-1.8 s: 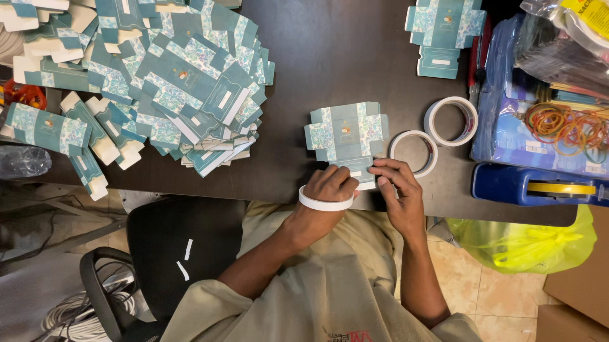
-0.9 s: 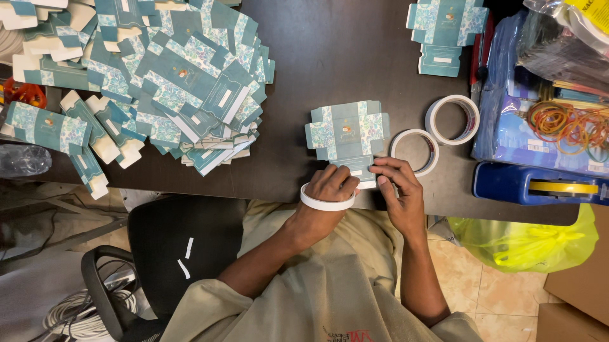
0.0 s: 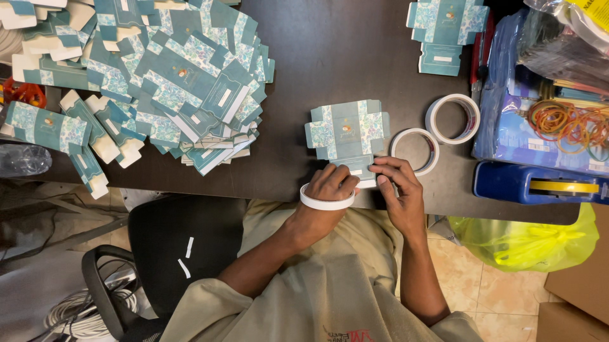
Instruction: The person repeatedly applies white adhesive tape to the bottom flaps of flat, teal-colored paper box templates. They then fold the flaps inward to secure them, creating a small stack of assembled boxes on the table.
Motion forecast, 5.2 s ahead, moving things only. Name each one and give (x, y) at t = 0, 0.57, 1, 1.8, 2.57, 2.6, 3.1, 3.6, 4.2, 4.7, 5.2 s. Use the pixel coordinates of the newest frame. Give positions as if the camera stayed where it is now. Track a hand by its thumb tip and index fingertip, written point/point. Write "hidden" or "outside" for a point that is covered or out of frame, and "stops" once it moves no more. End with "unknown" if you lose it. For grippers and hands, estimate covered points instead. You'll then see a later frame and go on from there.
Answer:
white adhesive tape roll: (327, 196) (328, 196) (297, 191) (295, 193) (296, 196) (296, 196) (302, 197) (304, 203) (294, 212) (263, 169) (278, 169)
left hand: (357, 186)/(354, 184) (358, 188)/(353, 185) (332, 180)/(340, 170) (328, 181)/(337, 164) (328, 183)/(338, 164) (327, 183)/(337, 164) (332, 188)/(332, 190) (332, 189)/(333, 194) (320, 194)/(324, 203) (289, 168)/(290, 120) (316, 145)/(302, 125)
right hand: (381, 174)/(371, 166) (373, 178)/(369, 166) (374, 178)/(368, 168) (372, 179)/(369, 168) (333, 183)/(349, 156) (332, 183)/(347, 156) (338, 184)/(341, 165) (334, 183)/(341, 164) (342, 182)/(341, 164) stops

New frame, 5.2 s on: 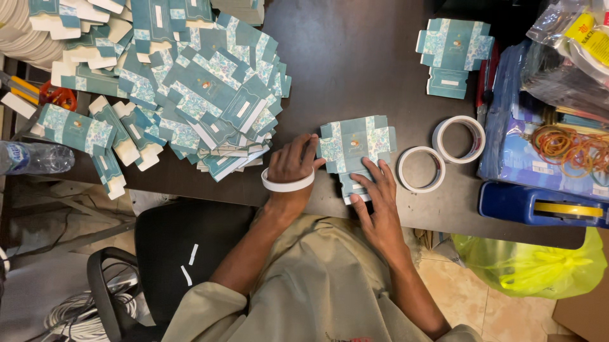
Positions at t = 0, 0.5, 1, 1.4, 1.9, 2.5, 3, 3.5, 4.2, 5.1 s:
white adhesive tape roll: (288, 179) (275, 174) (281, 178) (255, 194) (265, 196) (287, 169) (283, 164) (289, 155) (313, 198) (330, 205)
teal paper box template: (357, 155) (357, 144) (379, 141) (405, 103) (333, 70) stops
teal paper box template: hidden (352, 181) (356, 181) (336, 192) (349, 183) (354, 162) (355, 155) (363, 158) stops
left hand: (325, 158)/(314, 138) (314, 149)/(307, 159) (328, 167)/(324, 160) (296, 182)/(296, 181) (305, 184)/(303, 175) (323, 178)/(317, 127) (322, 167)/(314, 122) (331, 159)/(332, 124) (347, 195)/(374, 179) (377, 199)/(373, 193)
right hand: (351, 196)/(350, 175) (381, 187)/(413, 160) (406, 174)/(401, 169) (426, 140)/(424, 140) (378, 189)/(381, 169) (365, 201)/(416, 163) (361, 202)/(374, 179) (365, 206)/(376, 186) (363, 206)/(364, 195) (392, 201)/(394, 190)

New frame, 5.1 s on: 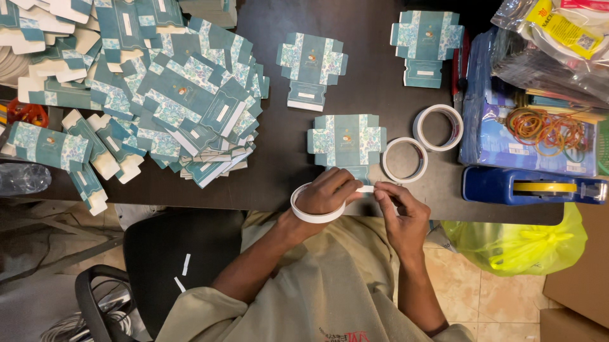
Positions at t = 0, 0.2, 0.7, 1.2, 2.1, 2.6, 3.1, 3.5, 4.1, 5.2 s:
white adhesive tape roll: (317, 202) (316, 204) (311, 200) (320, 203) (323, 204) (322, 204) (306, 199) (288, 194) stops
left hand: (363, 193)/(358, 187) (357, 190)/(354, 187) (354, 191)/(353, 184) (360, 198)/(355, 191) (360, 195)/(353, 192) (358, 196)/(352, 193) (346, 193)/(343, 184) (323, 184)/(332, 176) stops
right hand: (378, 193)/(379, 183) (394, 185)/(388, 179) (365, 198)/(373, 189) (363, 198)/(371, 191) (364, 198)/(370, 190) (375, 191)/(371, 187) (366, 189)/(371, 185) stops

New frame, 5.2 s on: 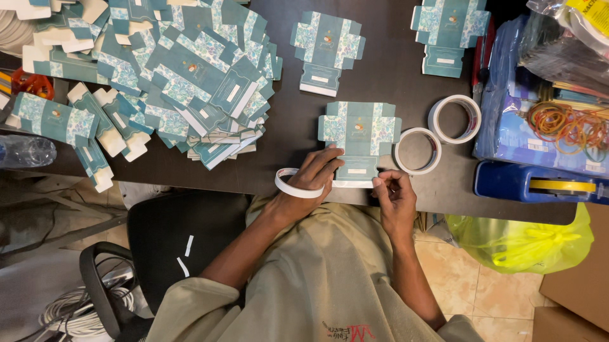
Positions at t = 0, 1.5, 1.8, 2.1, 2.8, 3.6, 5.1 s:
white adhesive tape roll: (300, 183) (302, 198) (303, 205) (301, 209) (276, 186) (280, 162) (316, 193)
teal paper box template: (359, 140) (358, 141) (357, 142) (358, 141) (359, 139) (371, 148) (273, 74)
left hand: (332, 172)/(344, 162) (332, 184)/(331, 186) (330, 187)/(329, 188) (330, 195)/(330, 197) (304, 175)/(316, 148) (327, 145)/(315, 140) (364, 188)/(364, 184)
right hand: (377, 179)/(383, 174) (336, 178)/(347, 159) (335, 179)/(346, 160) (337, 178)/(347, 160) (360, 180)/(362, 164) (381, 179)/(413, 160) (376, 186)/(375, 182)

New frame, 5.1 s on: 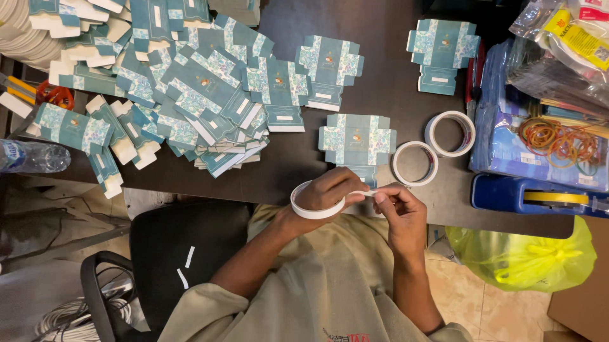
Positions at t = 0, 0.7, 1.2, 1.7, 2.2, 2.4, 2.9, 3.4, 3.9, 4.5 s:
white adhesive tape roll: (318, 199) (331, 201) (331, 200) (334, 202) (335, 204) (323, 198) (301, 192) (301, 192) (303, 195) (299, 210)
left hand: (364, 195)/(365, 191) (369, 191)/(365, 185) (367, 192)/(361, 190) (368, 192)/(362, 193) (368, 195)/(360, 194) (364, 196)/(358, 180) (334, 181)/(345, 176) (333, 182)/(344, 177) (333, 183)/(344, 177) (329, 192)/(331, 194)
right hand: (376, 194)/(375, 191) (389, 190)/(392, 171) (386, 193)/(378, 177) (385, 192)/(379, 177) (377, 186)/(378, 179) (376, 185)/(378, 179) (375, 186)/(378, 181) (375, 186)/(378, 181) (360, 189)/(374, 174) (337, 187)/(348, 169)

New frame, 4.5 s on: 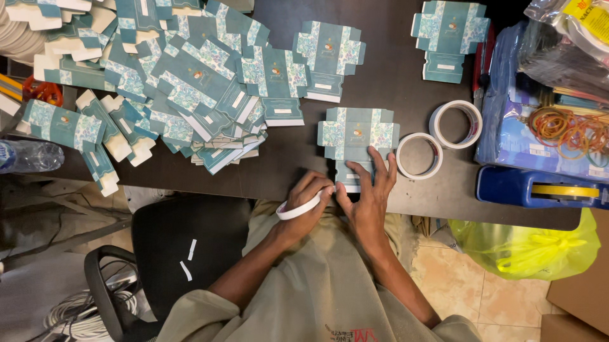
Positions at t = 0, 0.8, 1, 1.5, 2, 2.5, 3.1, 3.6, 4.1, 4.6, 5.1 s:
white adhesive tape roll: (299, 206) (292, 213) (286, 195) (292, 167) (259, 151) (291, 171) (321, 189) (317, 194) (322, 197) stops
teal paper box template: (359, 145) (358, 144) (356, 143) (358, 141) (340, 128) (280, 78) stops
teal paper box template: hidden hidden hidden hidden (371, 154) (371, 154) (371, 154) (371, 154) (368, 143) stops
left hand: (329, 187)/(331, 190) (322, 206)/(326, 204) (311, 193)/(309, 150) (326, 138)/(314, 117) (299, 118)/(292, 114) (321, 158)/(334, 111) (374, 187)/(375, 179) (363, 185)/(357, 178) (363, 191)/(356, 185) stops
right hand: (338, 182)/(349, 164) (338, 180)/(348, 161) (339, 179)/(347, 162) (342, 181)/(348, 162) (400, 188)/(407, 170) (383, 191)/(378, 185) (391, 186)/(397, 179) (405, 182)/(412, 167) (384, 185)/(372, 179) (382, 185)/(373, 179) (373, 185)/(374, 179)

